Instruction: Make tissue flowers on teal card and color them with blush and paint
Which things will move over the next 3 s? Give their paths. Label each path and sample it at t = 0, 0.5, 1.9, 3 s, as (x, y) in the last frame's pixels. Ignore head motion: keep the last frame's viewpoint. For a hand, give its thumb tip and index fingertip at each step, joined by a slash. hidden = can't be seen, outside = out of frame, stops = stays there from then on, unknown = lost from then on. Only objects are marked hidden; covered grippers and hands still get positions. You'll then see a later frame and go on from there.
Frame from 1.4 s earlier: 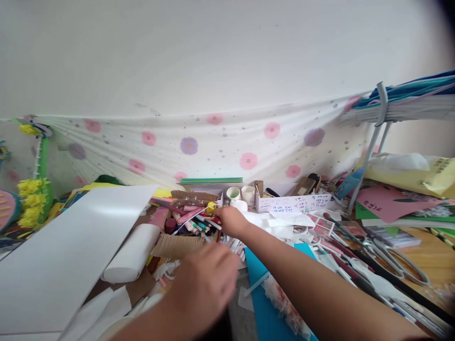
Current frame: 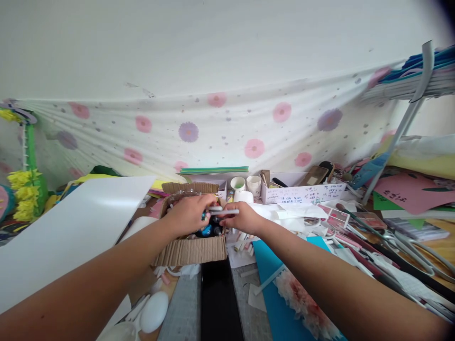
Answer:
bunch of markers: (213, 212) (197, 197) (204, 193) (203, 192)
left hand: (206, 215)/(215, 205) (199, 204)/(197, 198) (206, 200)/(202, 196) (203, 200)/(199, 196)
right hand: (216, 221)/(218, 219) (218, 220)/(214, 221) (217, 223)/(219, 217) (214, 211)/(217, 206)

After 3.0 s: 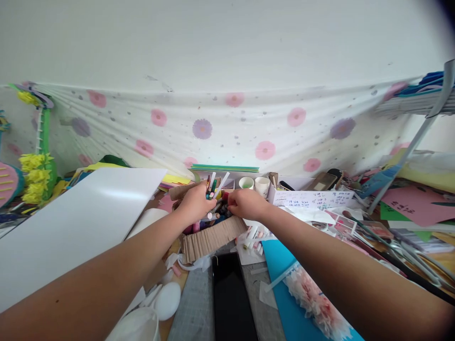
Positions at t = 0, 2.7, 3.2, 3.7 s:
flower-shaped paint palette: hidden hidden (368, 202) (407, 284)
bunch of markers: (213, 188) (221, 200) stops
right hand: (226, 206)/(228, 202) (359, 228)/(359, 221) (378, 204)/(381, 201) outside

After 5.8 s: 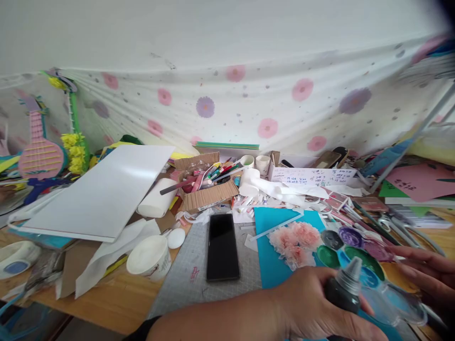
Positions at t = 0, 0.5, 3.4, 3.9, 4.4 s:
dark paint squeeze bottle: (343, 293) (336, 290) hidden hidden (277, 223)
flower-shaped paint palette: (361, 267) (285, 207) stops
thin blue paintbrush: (229, 173) (229, 173) (215, 176) (241, 163) (373, 231)
left hand: outside/(368, 315) (365, 308)/(352, 284) unknown
right hand: (390, 261)/(385, 249) (346, 288)/(342, 279) (215, 177)/(219, 173) (273, 140)/(277, 142) (447, 255)/outside

